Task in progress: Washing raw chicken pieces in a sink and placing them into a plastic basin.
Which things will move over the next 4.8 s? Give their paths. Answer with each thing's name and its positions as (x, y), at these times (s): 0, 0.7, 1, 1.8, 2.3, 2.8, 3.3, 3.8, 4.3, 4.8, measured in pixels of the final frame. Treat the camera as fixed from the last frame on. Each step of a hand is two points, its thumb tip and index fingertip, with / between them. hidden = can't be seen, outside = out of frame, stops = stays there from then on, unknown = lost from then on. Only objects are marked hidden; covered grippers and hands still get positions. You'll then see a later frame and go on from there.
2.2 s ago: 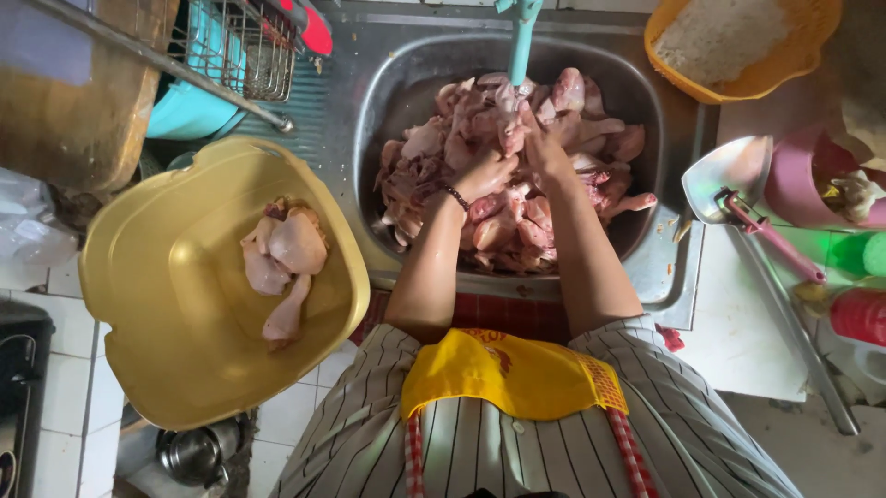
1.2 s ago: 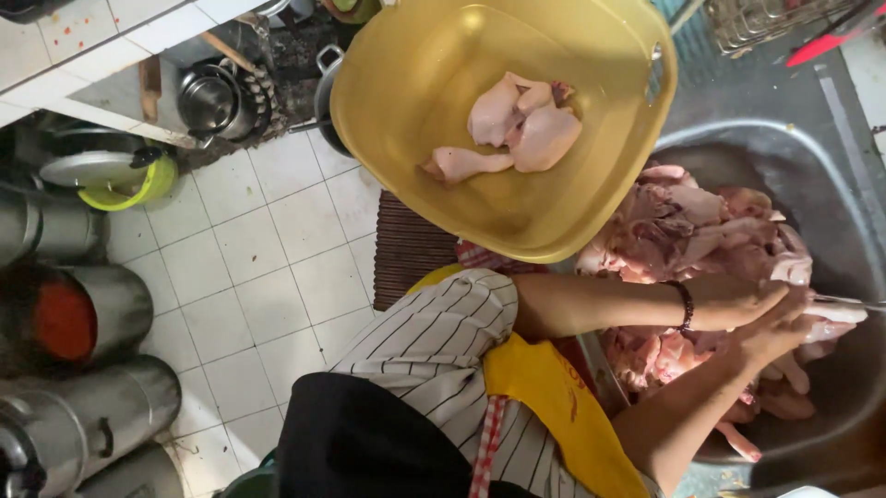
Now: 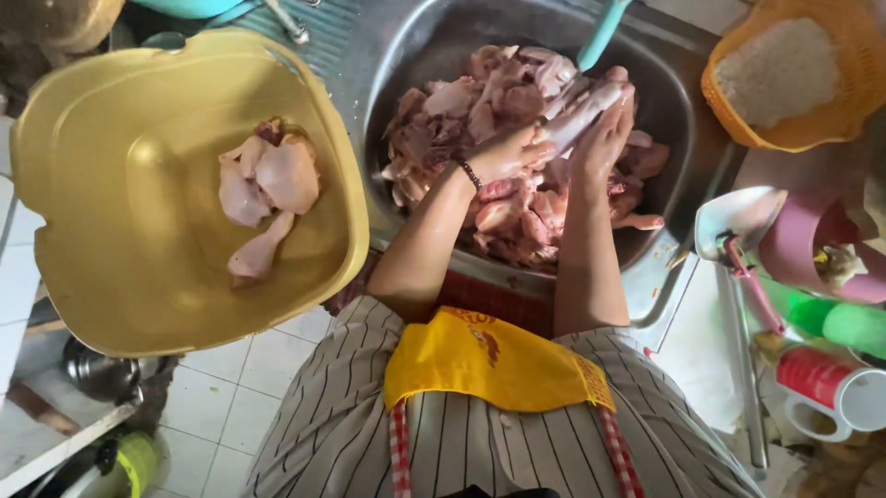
raw chicken drumstick: (579, 118) (345, 135) (266, 255) stops
raw chicken drumstick: hidden hidden (480, 175) (541, 129) (539, 132) (521, 117) (536, 125) (525, 125) (513, 131) (503, 150)
left hand: (549, 153)/(540, 149) (381, 173)/(398, 98) (359, 154)/(379, 49) (511, 144)/(526, 106) (526, 162)/(539, 150) (507, 138)/(502, 69) (538, 135)/(524, 112) (515, 112)/(526, 141) (494, 99)/(502, 98) (517, 116)/(522, 107)
right hand: (632, 89)/(599, 78) (506, 177)/(514, 176) (481, 170)/(492, 157) (563, 105)/(562, 113) (574, 110)/(568, 101) (512, 142)/(522, 96) (572, 100)/(540, 109) (498, 126)/(537, 85) (496, 126)/(518, 92) (518, 115)/(521, 120)

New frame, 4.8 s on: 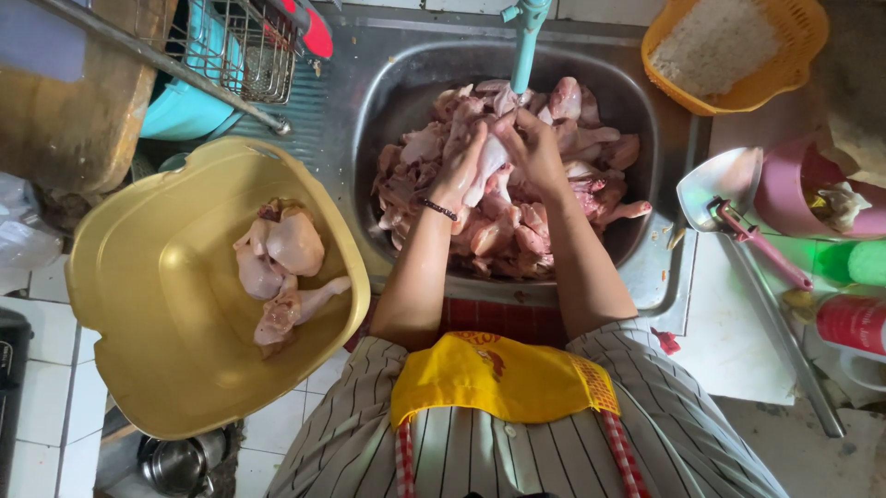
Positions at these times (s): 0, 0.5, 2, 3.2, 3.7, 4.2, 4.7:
left hand: (489, 127)/(494, 119) (468, 126)/(488, 145) (456, 116)/(459, 116) (502, 110)/(483, 136) (483, 114)/(489, 151) (485, 118)/(500, 144) (522, 146)/(507, 134)
right hand: (493, 126)/(497, 130) (471, 144)/(480, 138) (487, 140)/(498, 134) (495, 123)/(491, 145) (494, 121)/(486, 119) (507, 114)/(502, 111) (496, 124)/(492, 138)

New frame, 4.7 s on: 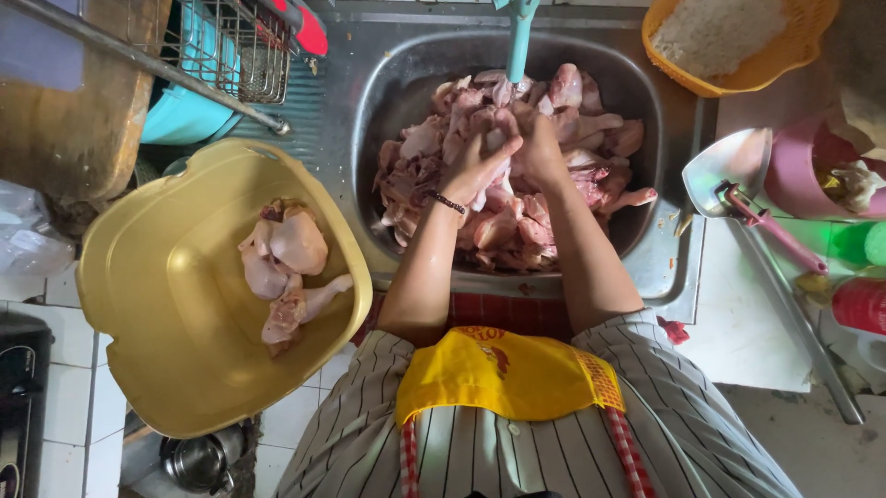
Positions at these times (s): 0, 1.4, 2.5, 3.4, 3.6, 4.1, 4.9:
raw chicken drumstick: (496, 144) (504, 124) (483, 117) (497, 118) (494, 121) (493, 123) (498, 127)
left hand: (527, 136)/(512, 124) (511, 144)/(489, 102) (479, 121)/(467, 87) (507, 138)/(492, 90) (512, 138)/(496, 95) (507, 141)/(493, 103) (496, 131)/(501, 129)
right hand: (500, 114)/(496, 129) (537, 91)/(529, 89) (484, 113)/(484, 105) (527, 97)/(530, 86) (525, 105)/(523, 97) (504, 115)/(505, 101) (490, 136)/(499, 136)

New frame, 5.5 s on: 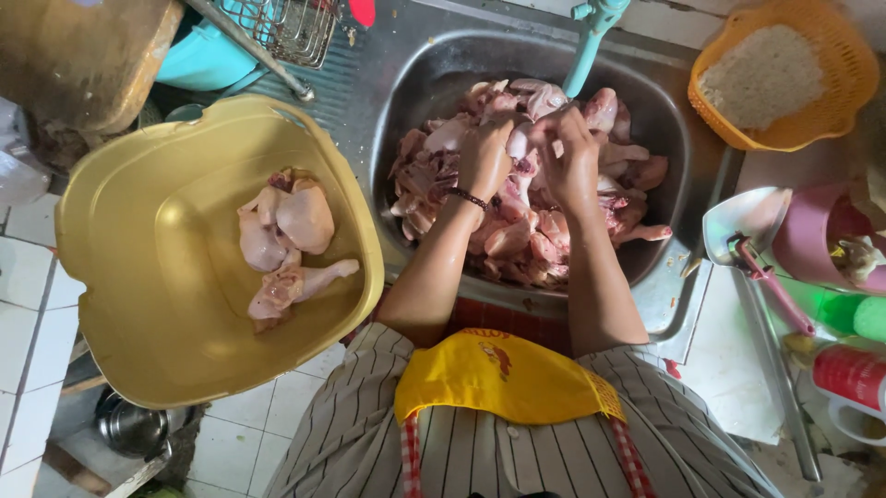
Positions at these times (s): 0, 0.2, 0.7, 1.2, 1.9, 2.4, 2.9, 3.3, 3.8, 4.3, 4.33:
raw chicken drumstick: (523, 138) (525, 137) (522, 117) (540, 127) (494, 99) (238, 286) stops
raw chicken drumstick: hidden hidden hidden hidden hidden (517, 103) (551, 99) (541, 125) (540, 120) (539, 135) (539, 135)
left hand: (505, 142)/(518, 128) (506, 146)/(517, 129) (515, 133)/(496, 79) (539, 166)/(540, 148) (504, 143)/(497, 121) (357, 130)/(328, 92) (525, 123)/(531, 91) (532, 129)/(538, 126) (530, 127)/(542, 133) (528, 116)/(528, 147) (532, 118)/(530, 135)
right hand: (531, 128)/(534, 133) (536, 128)/(544, 131) (560, 111)/(555, 112) (533, 123)/(548, 126) (528, 135)/(527, 126) (508, 141)/(497, 128) (531, 107)/(572, 68) (539, 111)/(553, 79) (531, 130)/(549, 81) (549, 115)/(561, 92) (558, 111)/(557, 96)

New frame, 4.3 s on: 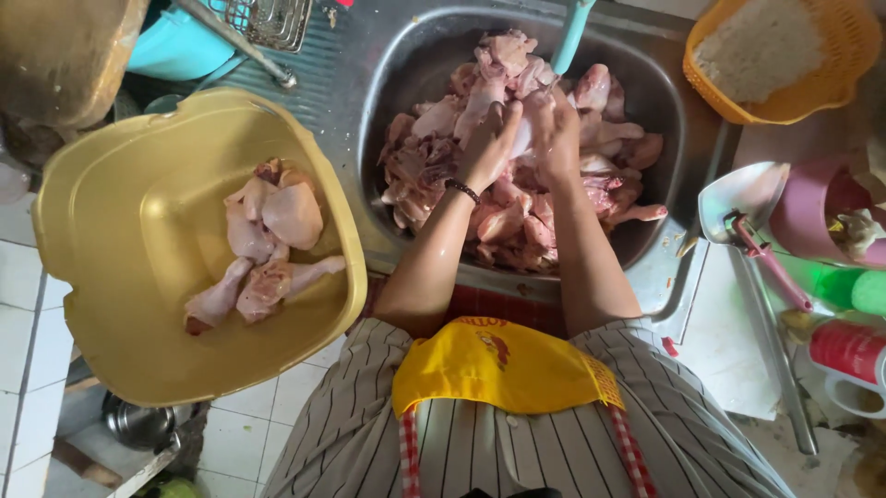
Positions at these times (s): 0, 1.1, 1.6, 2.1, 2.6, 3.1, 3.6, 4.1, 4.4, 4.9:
raw chicken drumstick: (525, 127) (526, 143) (542, 109) (521, 96) (546, 125) (517, 127) (527, 113) (530, 99) (528, 108) (233, 268)
left hand: (516, 110)/(516, 127) (523, 112)/(532, 105) (537, 135)/(533, 92) (520, 119)/(507, 84) (536, 156)/(534, 108) (521, 129)/(524, 132) (507, 112)/(555, 92) (519, 128)/(511, 122) (508, 126)/(514, 147) (231, 189)/(221, 153)
right hand: (543, 101)/(542, 86) (553, 94)/(542, 113) (573, 96)/(557, 90) (541, 100)/(536, 90) (577, 89)/(575, 88) (551, 91)/(521, 112) (517, 137)/(519, 117) (530, 97)/(549, 80) (580, 75)/(554, 84) (550, 77)/(564, 77)

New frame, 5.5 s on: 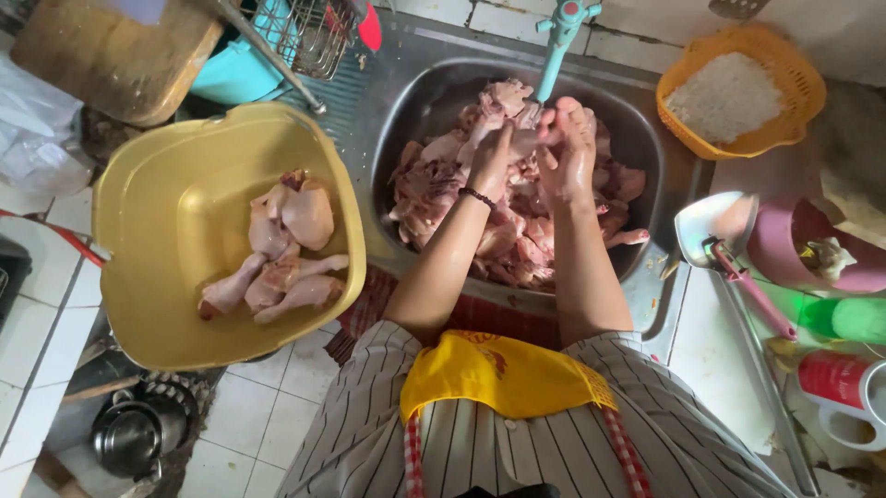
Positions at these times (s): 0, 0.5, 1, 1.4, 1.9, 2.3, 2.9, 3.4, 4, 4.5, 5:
raw chicken drumstick: (532, 136) (521, 143) (543, 166) (515, 145) (514, 140) (536, 150) (536, 148) (532, 151) (513, 164) (517, 169) (524, 149)
left hand: (506, 117)/(507, 139) (510, 121)/(500, 110) (538, 165)/(540, 171) (499, 147)/(502, 153) (488, 126)/(508, 137) (502, 124)/(524, 149) (533, 162)/(520, 146) (520, 136)/(525, 163) (500, 125)/(517, 154) (516, 144)/(528, 169) (545, 143)/(536, 141)
right hand: (565, 115)/(557, 106) (514, 150)/(528, 123) (559, 136)/(561, 123) (561, 132)/(570, 142) (530, 141)/(569, 106) (573, 118)/(545, 125) (528, 132)/(544, 121) (516, 148)/(522, 127) (506, 149)/(513, 143) (537, 128)/(527, 144) (541, 139)/(532, 159)

